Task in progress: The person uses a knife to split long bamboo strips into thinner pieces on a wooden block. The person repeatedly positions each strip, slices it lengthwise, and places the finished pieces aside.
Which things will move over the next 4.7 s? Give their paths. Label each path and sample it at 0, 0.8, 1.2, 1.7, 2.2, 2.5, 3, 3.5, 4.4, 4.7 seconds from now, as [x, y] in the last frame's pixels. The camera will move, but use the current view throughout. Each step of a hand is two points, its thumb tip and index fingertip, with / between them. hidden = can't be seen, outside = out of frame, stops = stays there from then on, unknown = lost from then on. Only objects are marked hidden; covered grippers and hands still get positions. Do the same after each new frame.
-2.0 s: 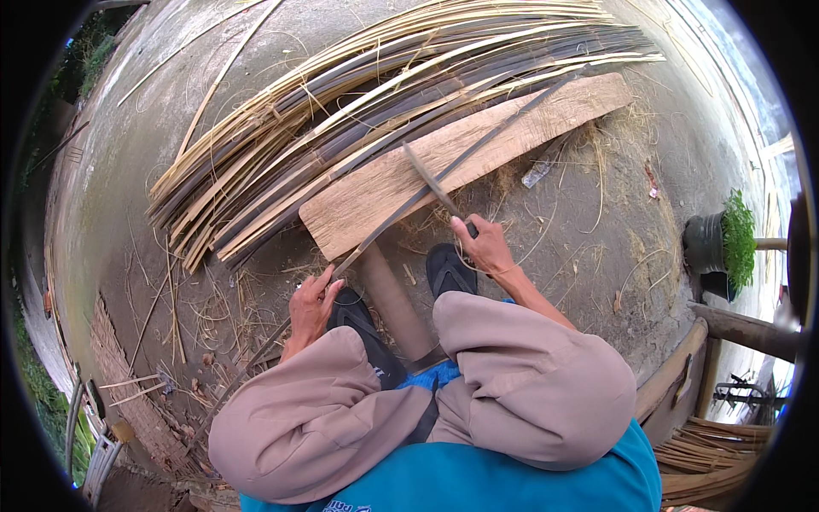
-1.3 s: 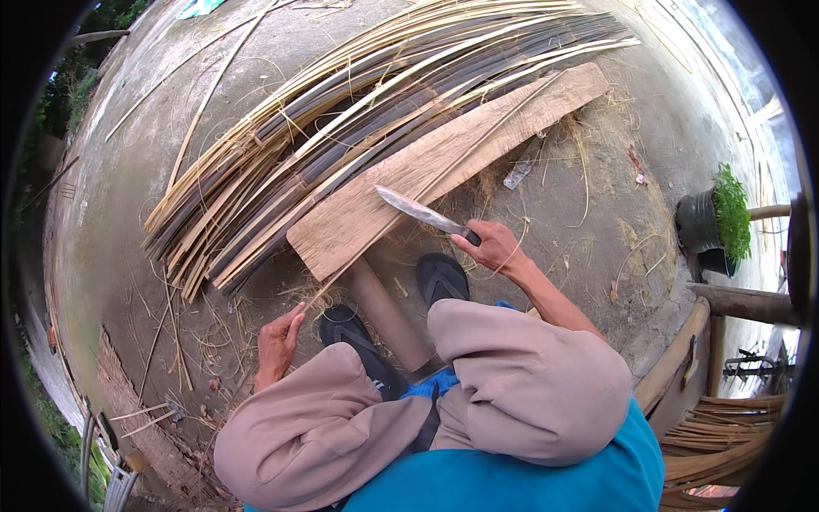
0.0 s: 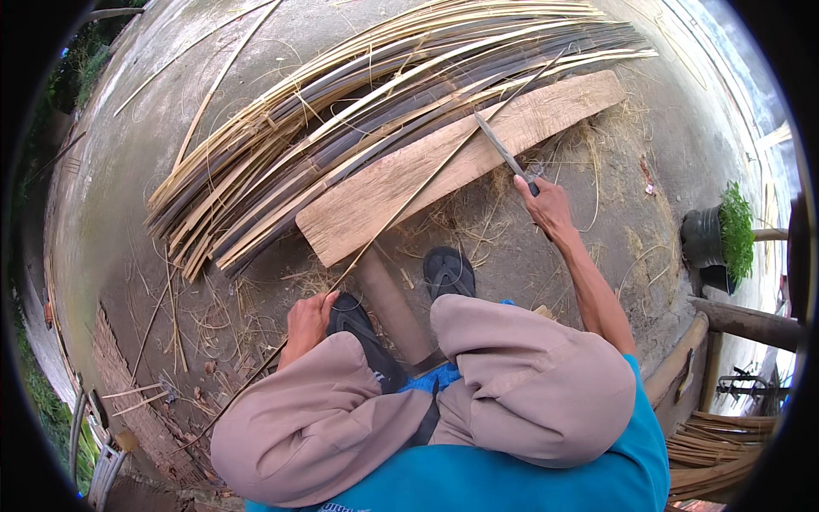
knife with black handle: [509, 160] [497, 163] [495, 158] [494, 148] [534, 133] [562, 134] [492, 149] [393, 277] [440, 203] [546, 141]
thin bamboo strip with dark back: [379, 234] [368, 241] [356, 249] [331, 268] [336, 265] [340, 264] [359, 243] [379, 257] [364, 261] [359, 263]
left hand: [334, 292]/[326, 303] [317, 308]/[308, 321] [286, 340]/[279, 350] [264, 364]/[259, 370] [261, 354]/[255, 357] [259, 355]/[254, 356] [316, 297]/[304, 284] [362, 275]/[358, 297] [306, 325]/[301, 344] [290, 333]/[289, 352]
right hand: [508, 181]/[524, 203] [493, 194]/[510, 209] [495, 189]/[515, 202] [517, 166]/[534, 183] [537, 150]/[551, 172] [551, 144]/[562, 166] [498, 172]/[516, 188] [427, 271]/[449, 265] [466, 209]/[489, 215] [533, 155]/[543, 180]

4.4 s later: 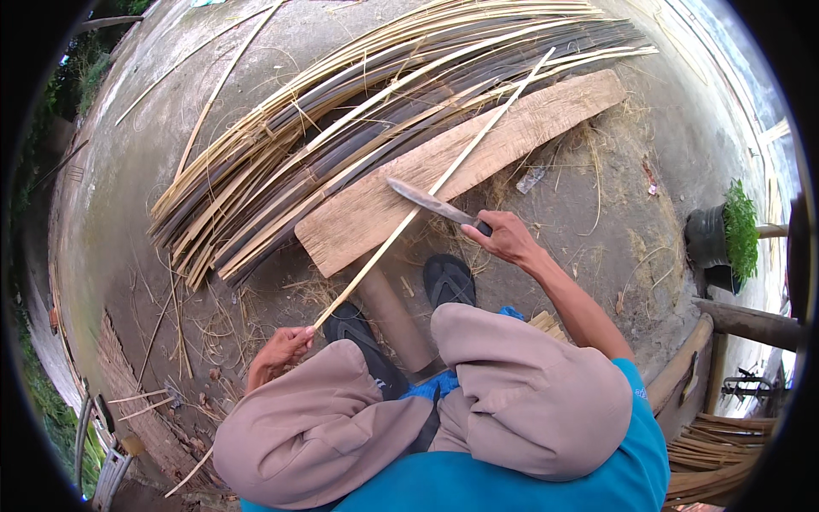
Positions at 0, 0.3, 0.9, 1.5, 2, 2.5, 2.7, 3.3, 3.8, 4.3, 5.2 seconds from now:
knife with black handle: [444, 210] [551, 146] [504, 171] [459, 202] [512, 170] [515, 171] [505, 175] [486, 181] [454, 202] [507, 168] [488, 188]
thin bamboo strip with dark back: [367, 268] [363, 269] [376, 254] [359, 263] [337, 274] [346, 279] [374, 277] [390, 258] [350, 283] [330, 302] [334, 296]
left hand: [309, 330]/[305, 349] [293, 338]/[293, 356] [334, 294]/[331, 301] [280, 339]/[279, 350] [285, 325]/[300, 330] [292, 321]/[304, 324] [268, 357]/[277, 348] [374, 267]/[375, 288] [318, 315]/[313, 331] [292, 342]/[286, 354] [293, 329]/[285, 349]
right hand: [470, 216]/[494, 221] [538, 160]/[548, 186] [505, 197]/[525, 212] [487, 206]/[510, 216] [515, 182]/[530, 208] [514, 186]/[526, 211] [507, 191]/[521, 214] [487, 200]/[499, 227] [475, 217]/[499, 227] [516, 194]/[530, 213] [494, 216]/[512, 223]

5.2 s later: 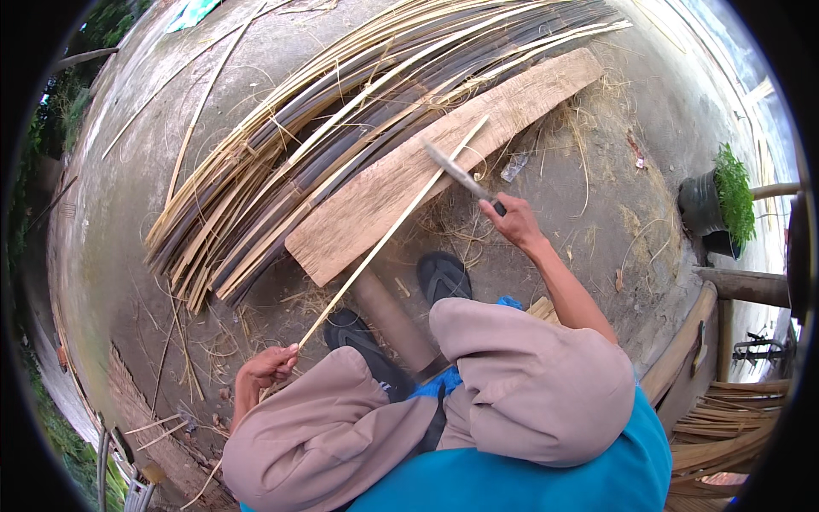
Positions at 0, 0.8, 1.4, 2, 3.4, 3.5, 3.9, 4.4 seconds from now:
knife with black handle: [468, 183] [505, 156] [484, 167] [412, 229] [493, 163] [448, 199] [484, 154] [510, 121]
thin bamboo strip with dark back: [330, 307] [327, 308] [338, 283] [338, 281] [349, 296] [349, 289] [329, 296] [330, 307]
left hand: [293, 344]/[288, 364] [300, 345]/[294, 360] [322, 310]/[320, 299] [323, 301]/[322, 294] [330, 330]/[324, 348] [334, 319]/[329, 334] [319, 323]/[312, 336] [321, 330]/[315, 343]
right hand: [478, 210]/[497, 214] [501, 185]/[520, 197] [494, 184]/[502, 199] [437, 246]/[458, 250] [498, 184]/[511, 203] [466, 221]/[487, 230] [491, 181]/[512, 196] [510, 142]/[530, 159]

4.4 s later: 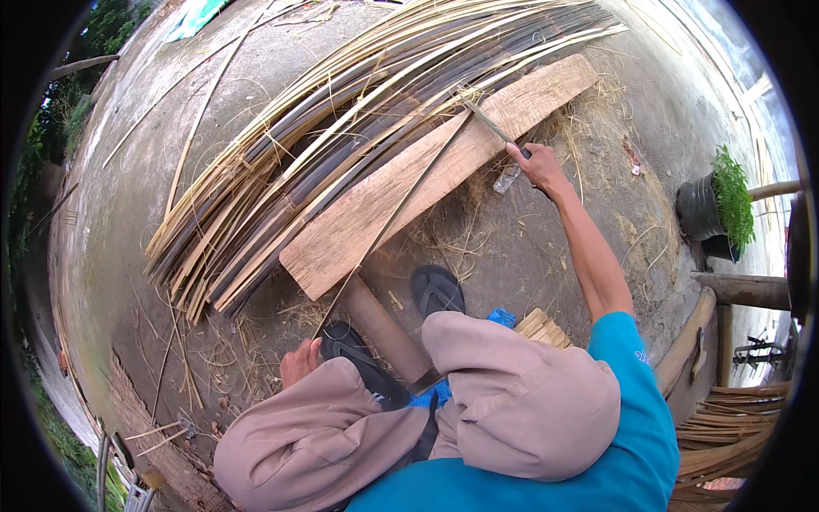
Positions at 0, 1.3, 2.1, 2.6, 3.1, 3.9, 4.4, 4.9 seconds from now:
knife with black handle: [500, 132] [521, 161] [521, 161] [521, 161] [521, 161] [521, 161] [521, 161] [526, 152]
thin bamboo strip with dark back: [325, 320] [183, 364] [204, 419] [183, 402] [178, 397] [169, 396] [170, 374] [170, 374]
left hand: [317, 343]/[311, 355] [187, 357]/[188, 364] [276, 355]/[283, 341] [229, 370]/[232, 364] [226, 353]/[230, 353] [218, 355]/[221, 356] [226, 254]/[222, 250] [256, 223]/[249, 234]
right hand: [501, 152]/[522, 168] [446, 158]/[445, 150] [352, 310]/[345, 296] [378, 294]/[385, 294] [383, 296]/[391, 296] [384, 301]/[390, 298] [468, 186]/[476, 171] [522, 181]/[536, 168]

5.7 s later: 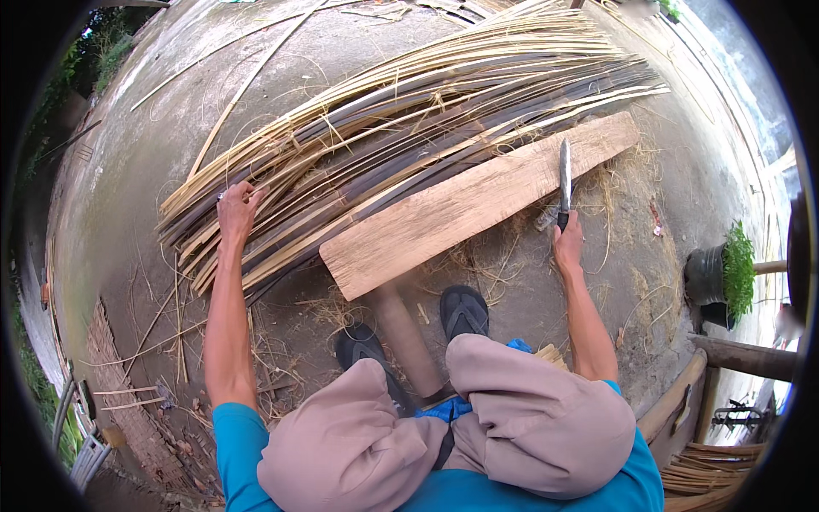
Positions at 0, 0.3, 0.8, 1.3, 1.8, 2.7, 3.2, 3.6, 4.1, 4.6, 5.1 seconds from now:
knife with black handle: [564, 196] [564, 198] [565, 199] [567, 205] [534, 201] [478, 237] [474, 232] [463, 234] [504, 207] [479, 238] [455, 250]
wider pale bamboo strip: hidden hidden [401, 125] [447, 118] [501, 185] [479, 204] [483, 202] [483, 196] [456, 226] [486, 201] [480, 200]
left hand: [264, 192]/[250, 191] [287, 208]/[275, 206] [290, 208]/[277, 220] [265, 207]/[261, 229] [364, 298]/[361, 308] [344, 314]/[337, 336] [347, 319]/[337, 347] [326, 335]/[314, 361] [282, 373]/[274, 395] [341, 327]/[333, 336] [323, 346]/[314, 359]
right hand: [556, 228]/[568, 214] [557, 229]/[568, 212] [560, 228]/[570, 212] [556, 230]/[569, 221] [542, 227]/[551, 234] [494, 263]/[510, 273] [472, 272]/[492, 275] [487, 248]/[505, 258] [514, 236]/[526, 246] [481, 272]/[501, 272] [488, 251]/[507, 259]

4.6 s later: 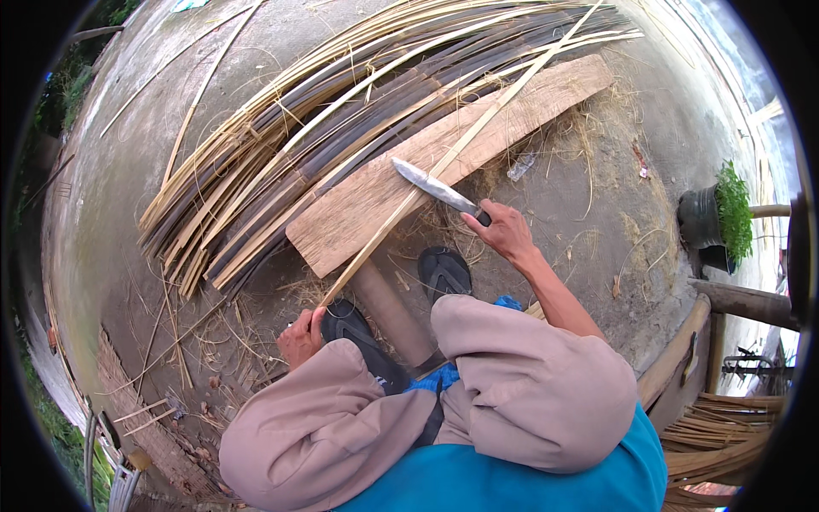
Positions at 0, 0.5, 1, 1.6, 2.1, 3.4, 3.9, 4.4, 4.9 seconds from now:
knife with black handle: [447, 195] [423, 210] [514, 131] [538, 126] [506, 139] [369, 271] [397, 250] [449, 193] [449, 188]
wider pale bamboo strip: [450, 156] [445, 156] [431, 184] [418, 182] [438, 157] [457, 151] [465, 142] stops
left hand: [320, 306]/[315, 316] [307, 328]/[301, 342] [323, 316]/[314, 335] [265, 369]/[268, 393] [272, 333]/[264, 366] [343, 274]/[344, 300] [351, 265]/[355, 292] stops
right hand: [453, 229]/[476, 226] [458, 206]/[480, 212] [519, 151]/[537, 166] [532, 130]/[536, 156] [491, 164]/[507, 182] [402, 278]/[423, 266] [432, 255]/[456, 256] [465, 220]/[481, 228] [460, 216]/[482, 226]

